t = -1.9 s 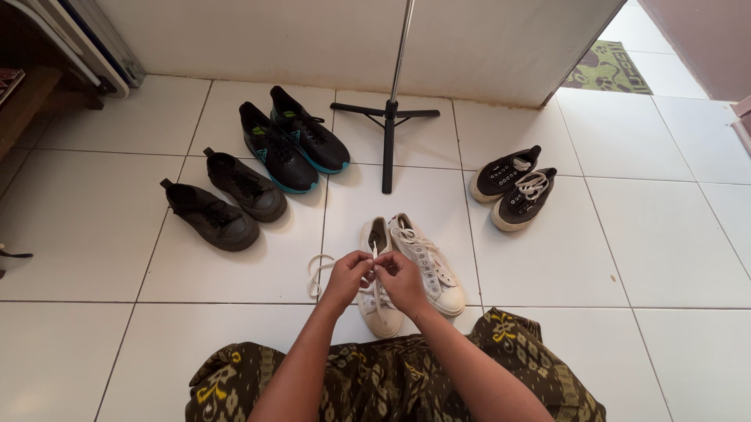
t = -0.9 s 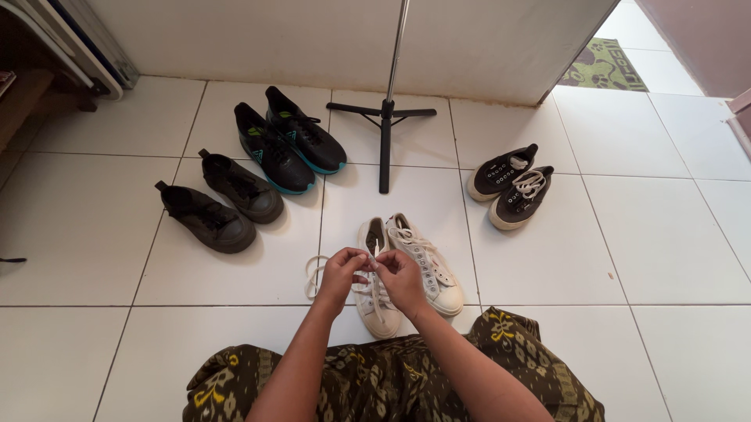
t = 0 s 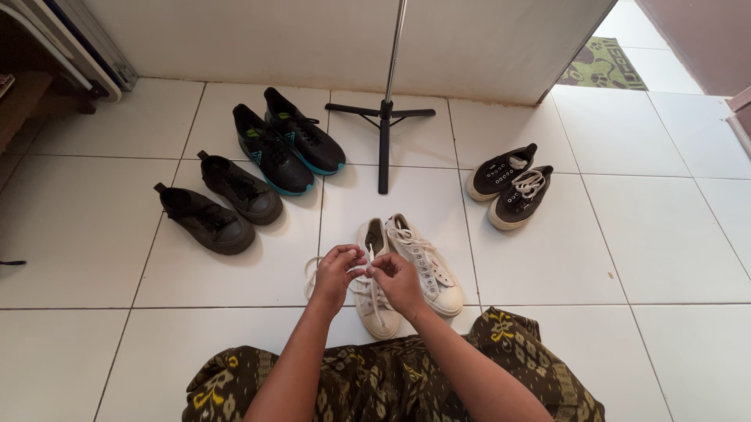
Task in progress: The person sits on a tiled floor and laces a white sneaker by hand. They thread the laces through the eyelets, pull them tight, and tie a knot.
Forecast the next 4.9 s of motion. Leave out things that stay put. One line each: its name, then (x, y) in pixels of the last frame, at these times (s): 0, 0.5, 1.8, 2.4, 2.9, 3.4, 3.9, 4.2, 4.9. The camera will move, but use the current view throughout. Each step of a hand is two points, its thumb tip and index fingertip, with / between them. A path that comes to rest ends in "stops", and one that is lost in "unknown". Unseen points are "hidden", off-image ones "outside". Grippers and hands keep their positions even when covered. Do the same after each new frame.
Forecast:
white shoelace: (371, 268) (370, 268) (368, 268) (369, 268) (353, 270) (312, 288) (348, 287) (348, 285) (352, 289)
left hand: (350, 252)/(356, 249) (352, 253)/(359, 248) (361, 258)/(364, 253) (366, 260)/(366, 257) (346, 247)/(344, 242) (276, 222)/(273, 219) (365, 271)/(365, 267) (372, 280)/(373, 278) (374, 280)/(372, 281)
right hand: (371, 269)/(372, 267) (372, 270)/(373, 268) (370, 274)/(371, 271) (372, 275)/(372, 271) (359, 287)/(355, 285) (342, 341)/(332, 335) (393, 281)/(389, 260) (389, 279)/(372, 250) (391, 271)/(389, 257)

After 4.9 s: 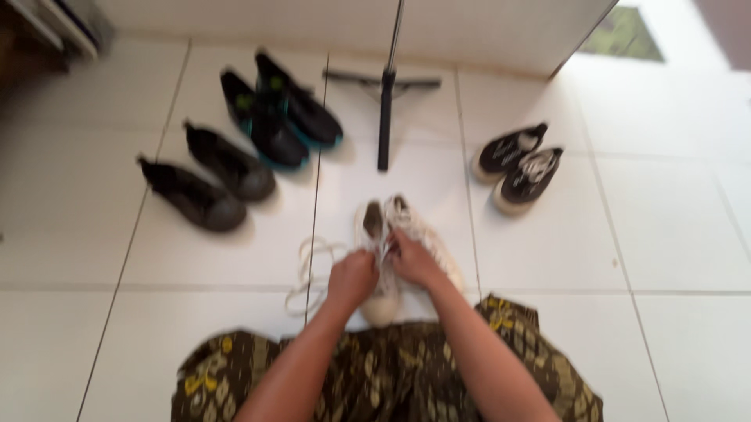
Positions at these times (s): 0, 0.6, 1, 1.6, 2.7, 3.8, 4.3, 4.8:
white shoelace: (350, 272) (350, 268) (349, 269) (351, 268) (352, 268) (389, 261) stops
right hand: (391, 254)/(390, 239) (388, 259)/(389, 241) (387, 258)/(390, 240) (387, 257)/(389, 239) (393, 256)/(394, 247) (431, 231)/(434, 222) (391, 257)/(391, 252) (427, 244)/(424, 240)

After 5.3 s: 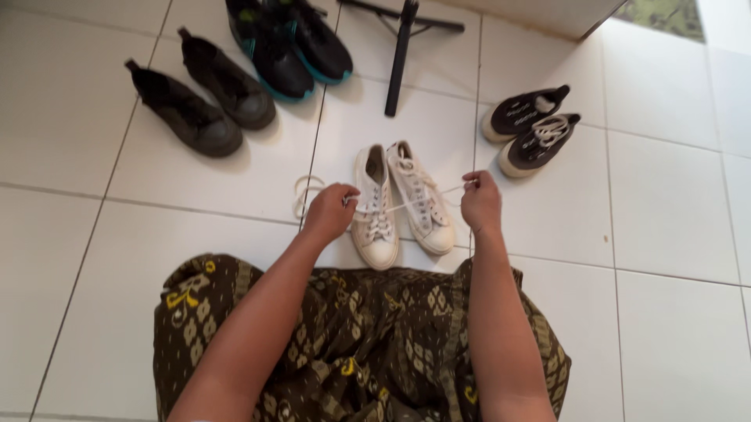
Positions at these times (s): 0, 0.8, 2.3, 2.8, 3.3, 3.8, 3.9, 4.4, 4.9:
left hand: (355, 201)/(356, 194) (359, 212)/(362, 201) (364, 207)/(364, 208) (374, 207)/(368, 208) (375, 206)/(368, 206) (371, 203)/(374, 192) (375, 204)/(384, 185) (378, 208)/(384, 180) (380, 201)/(377, 185)
right hand: (471, 185)/(468, 181) (422, 197)/(420, 193) (393, 203)/(398, 202) (395, 204)/(401, 208) (384, 199)/(399, 205) (389, 199)/(398, 206) stops

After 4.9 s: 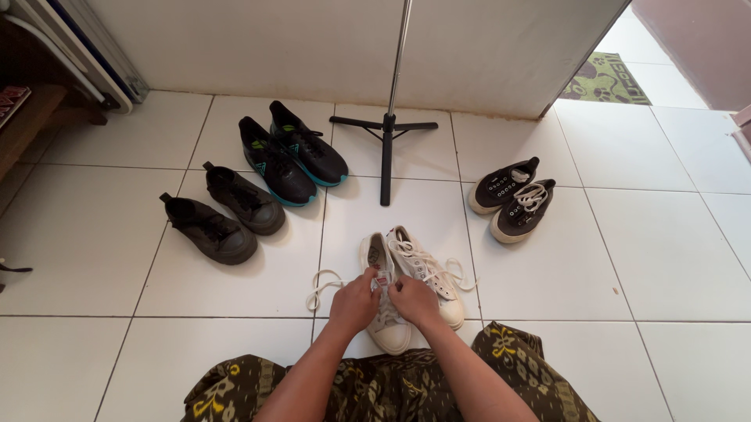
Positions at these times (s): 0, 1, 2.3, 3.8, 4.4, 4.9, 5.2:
left hand: (379, 290)/(374, 275) (376, 296)/(374, 270) (375, 297)/(374, 269) (357, 289)/(350, 290) (343, 260)/(337, 265) (330, 254)/(324, 259) (328, 255)/(323, 255)
right hand: (391, 286)/(398, 291) (399, 293)/(406, 294) (401, 292)/(408, 292) (410, 287)/(421, 292) (423, 262)/(433, 267) stops

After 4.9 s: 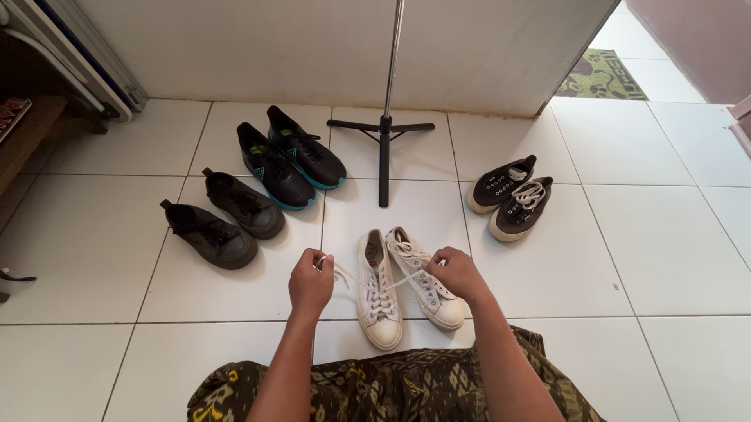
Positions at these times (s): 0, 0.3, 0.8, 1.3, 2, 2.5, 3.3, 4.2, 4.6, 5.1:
white shoelace: (380, 290) (381, 289) (389, 285) (389, 273) (388, 282) stops
left hand: (330, 256)/(324, 261) (328, 258)/(323, 257) (403, 291)/(399, 282) (381, 278)/(380, 273) (387, 284)/(386, 278) (388, 288)/(390, 280) stops
right hand: (424, 267)/(435, 271) (422, 263)/(433, 266) (393, 279)/(401, 278) (408, 282)/(404, 274) (413, 286)/(403, 277) stops

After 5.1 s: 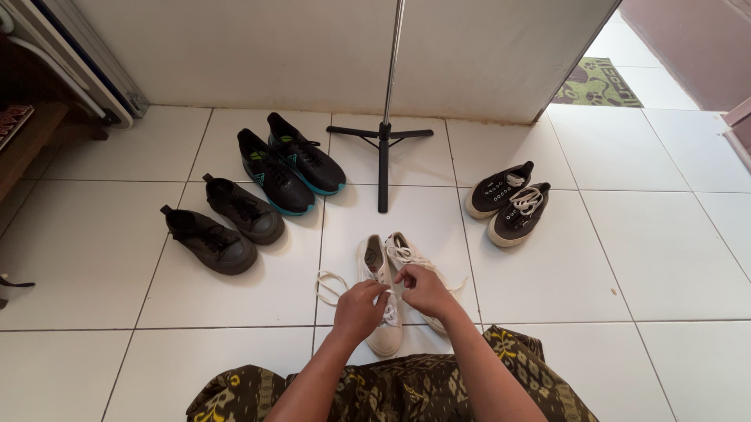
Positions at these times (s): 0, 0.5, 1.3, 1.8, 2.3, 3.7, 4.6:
left hand: (386, 295)/(388, 289) (386, 295)/(388, 289) (387, 295)/(388, 288) (387, 296)/(388, 290) (388, 297)/(388, 291) (372, 289)/(376, 281) (390, 291)/(393, 284)
right hand: (407, 294)/(400, 284) (409, 293)/(401, 281) (407, 292)/(398, 284) (409, 294)/(398, 287) (406, 293)/(394, 286) (393, 285)/(396, 293) (392, 287)/(395, 296)

